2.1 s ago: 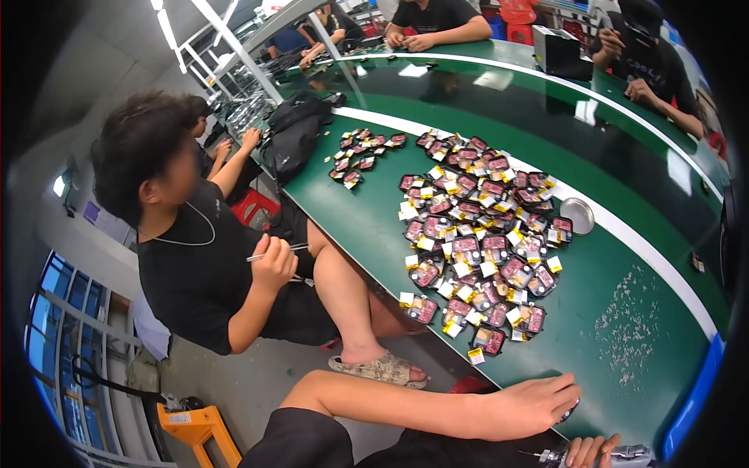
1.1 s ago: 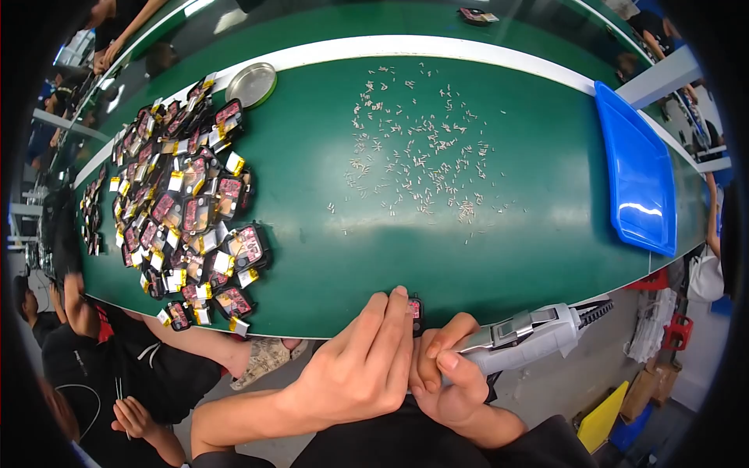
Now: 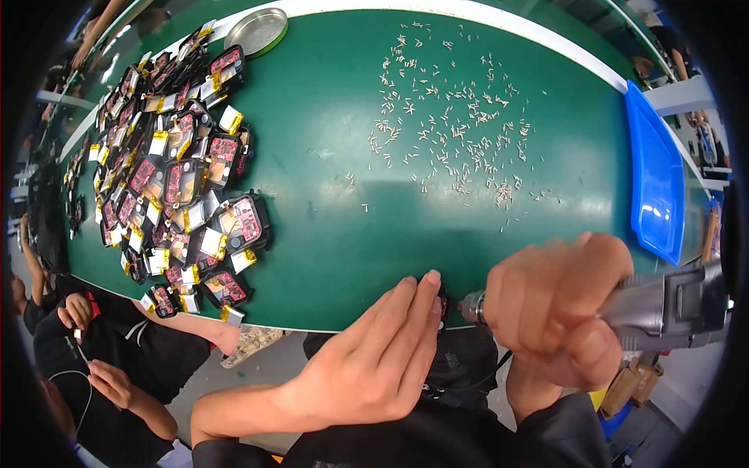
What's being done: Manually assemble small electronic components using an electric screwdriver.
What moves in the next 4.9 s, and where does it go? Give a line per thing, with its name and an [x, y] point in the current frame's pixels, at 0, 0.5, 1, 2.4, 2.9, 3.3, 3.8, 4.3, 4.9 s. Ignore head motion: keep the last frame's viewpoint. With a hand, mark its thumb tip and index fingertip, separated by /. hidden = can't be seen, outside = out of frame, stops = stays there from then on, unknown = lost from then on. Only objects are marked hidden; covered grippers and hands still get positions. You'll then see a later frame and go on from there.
silver electric screwdriver: [620, 311] [635, 335] [602, 274] [590, 280] [591, 290] [614, 341] [602, 357] [603, 334] [622, 300]
left hand: [410, 330]/[419, 302] [415, 346]/[425, 303] [106, 179]/[91, 157] [343, 168]/[356, 140] [354, 227]/[345, 221] [418, 362]/[426, 355] [425, 379]/[432, 378] [458, 358]/[453, 358] [442, 310]/[440, 263]
right hand: [592, 331]/[573, 317] [568, 384]/[568, 349] [598, 264]/[584, 269] [575, 282]/[568, 284] [580, 283]/[567, 285] [652, 314]/[644, 321] [645, 334]/[634, 341] [638, 317]/[626, 321] [634, 283]/[627, 286]

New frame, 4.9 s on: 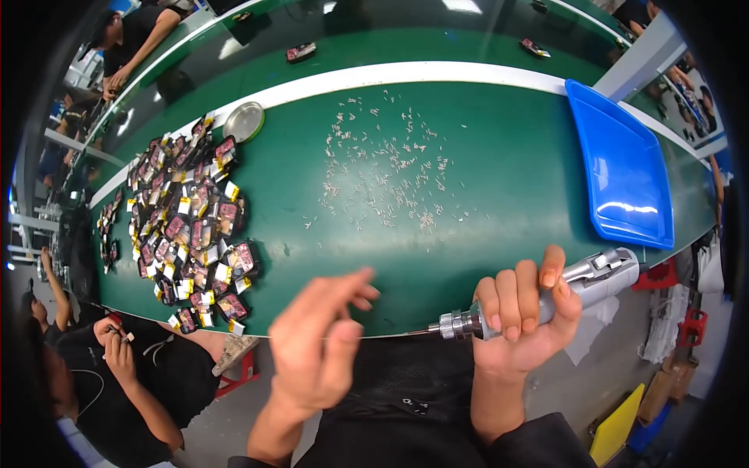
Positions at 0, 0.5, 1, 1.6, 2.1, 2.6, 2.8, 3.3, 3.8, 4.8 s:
silver electric screwdriver: [548, 298] [515, 295] [522, 291] [493, 336] [462, 348] [505, 321] [495, 292] [443, 296] [470, 305] [518, 285]
black and pink electronic module: [301, 51] [296, 58] [309, 89] [367, 323] [379, 319] [375, 326] [378, 323] [376, 325] [368, 333] hidden
left hand: [357, 311]/[359, 281] [307, 69]/[283, 61] [307, 116]/[303, 83] [361, 342]/[371, 313] [366, 348]/[371, 317] [368, 356]/[372, 327] [369, 353]/[374, 328] [362, 356]/[370, 323] [357, 347]/[370, 307] [143, 240]/[129, 218]
right hand: [562, 280]/[549, 284] [500, 290]/[486, 294] [501, 291]/[491, 297] [480, 342]/[470, 341] [420, 351]/[411, 348] [530, 326]/[501, 329] [534, 287]/[496, 297] [427, 335]/[437, 317] [435, 344]/[433, 322] [518, 266]/[509, 269]

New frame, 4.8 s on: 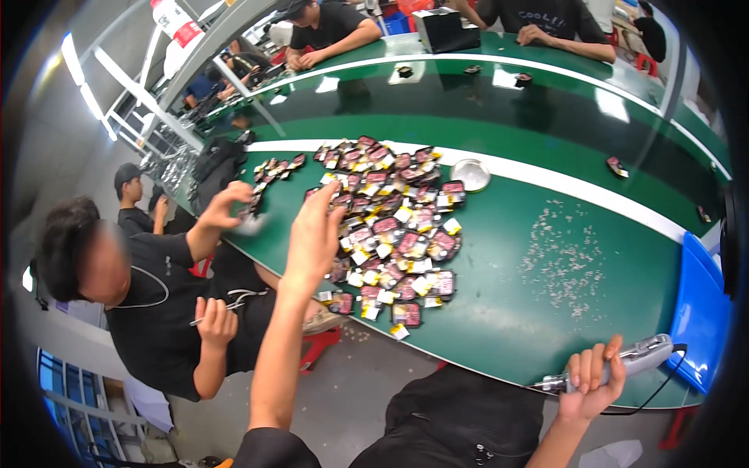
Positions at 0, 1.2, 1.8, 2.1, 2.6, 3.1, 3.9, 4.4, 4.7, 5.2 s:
silver electric screwdriver: [613, 366] [618, 365] [614, 371] [619, 374] [613, 402] [605, 401] [622, 401] [624, 403] [623, 396] [611, 389]
left hand: [339, 210]/[335, 185] [483, 276]/[487, 270] [503, 326]/[505, 317] [497, 373]/[500, 373] [502, 398]/[500, 397] [502, 394]/[510, 402] [502, 378]/[505, 385] [516, 395]/[511, 397] [516, 393]/[511, 396] [498, 382]/[496, 387]
right hand: [618, 353]/[612, 354] [612, 359]/[605, 359] [615, 360]/[608, 364] [629, 362]/[619, 364] [646, 389]/[637, 390] [639, 388]/[630, 389] [611, 388]/[603, 390] [634, 384]/[628, 384] [634, 379]/[626, 377] [621, 373]/[613, 370]

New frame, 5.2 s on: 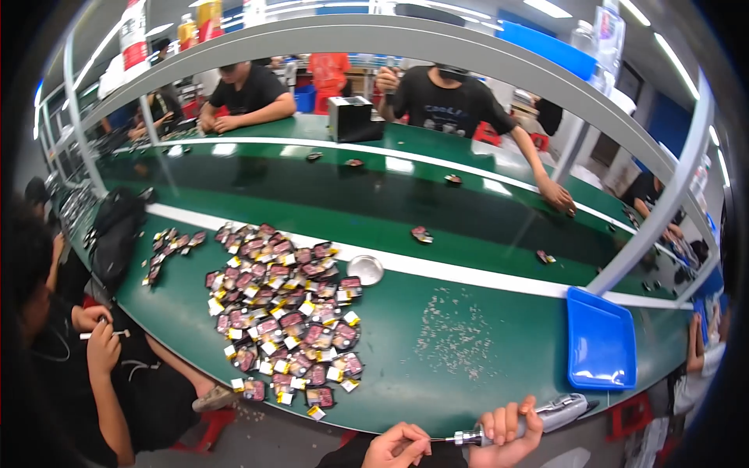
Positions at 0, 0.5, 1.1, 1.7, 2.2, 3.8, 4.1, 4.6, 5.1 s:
silver electric screwdriver: [529, 421] [531, 425] [526, 419] [539, 416] [527, 412] [473, 447] [495, 437] [556, 434] [571, 418]
black and pink electronic module: [421, 235] [421, 235] [421, 235] [421, 235] [406, 239] hidden [445, 423] [455, 433] [452, 428]
left hand: [424, 440]/[423, 445] [437, 438]/[437, 442] [453, 441]/[450, 444] [460, 434]/[462, 397] [399, 242]/[398, 221] [411, 442]/[432, 427] [428, 440]/[439, 421] [420, 454]/[441, 428] [430, 442]/[445, 423]
right hand: [534, 409]/[526, 408] [541, 409]/[534, 410] [550, 405]/[544, 409] [546, 403]/[540, 404] [523, 411]/[519, 410] [446, 442]/[439, 443] [473, 438]/[466, 437] [543, 441]/[534, 438] [590, 408]/[578, 412]

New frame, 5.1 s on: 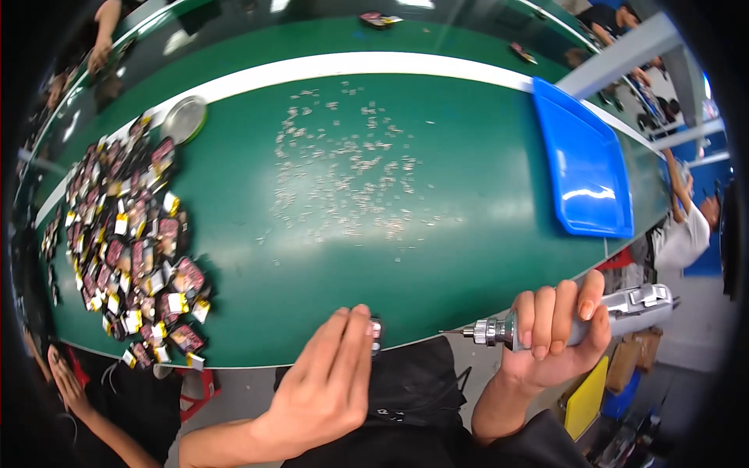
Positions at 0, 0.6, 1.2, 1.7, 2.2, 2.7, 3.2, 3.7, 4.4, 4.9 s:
silver electric screwdriver: [579, 319] [502, 295] [502, 316] [517, 277] [494, 279] [507, 287] [509, 287] [507, 289] [490, 360] [490, 363]
black and pink electronic module: [374, 335] [366, 333] [367, 335] [160, 325] hidden hidden hidden hidden hidden hidden
left hand: [350, 361]/[360, 331] [350, 356]/[353, 333] [346, 368]/[347, 330] [180, 340]/[151, 295] [186, 237]/[179, 203] [261, 166]/[267, 150] [253, 149]/[244, 141] [251, 238]/[251, 225] [323, 408]/[349, 410] [322, 405]/[347, 426]
right hand: [610, 303]/[590, 310] [528, 286]/[499, 300] [416, 339]/[441, 325] [511, 268]/[504, 268] [483, 273]/[471, 273] [488, 290]/[478, 291] [488, 290]/[479, 289] [496, 284]/[483, 287] [541, 327]/[525, 334] [540, 331]/[528, 338]

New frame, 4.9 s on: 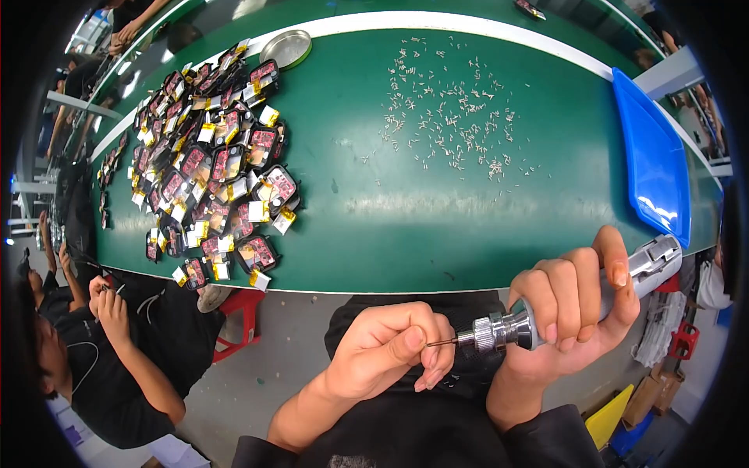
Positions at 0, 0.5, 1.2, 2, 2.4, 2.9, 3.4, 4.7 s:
silver electric screwdriver: [585, 300] [594, 294] [592, 255] [585, 240] [585, 242] [564, 277] [536, 299] [578, 217]
black and pink electronic module: outside outside outside [436, 69] [445, 181] [420, 256] [453, 259] [453, 271]
left hand: [412, 330]/[426, 362] [450, 323]/[449, 342] [370, 222]/[369, 223] [301, 17]/[303, 8] [390, 237]/[416, 177] [399, 279]/[420, 241] [422, 288]/[434, 260] [425, 303]/[428, 268]
right hand: [629, 273]/[621, 274] [636, 278]/[627, 275] [611, 234]/[604, 230] [571, 236]/[559, 236] [570, 239]/[560, 239] [556, 273]/[547, 272] [488, 307]/[478, 301] [589, 221]/[567, 234]

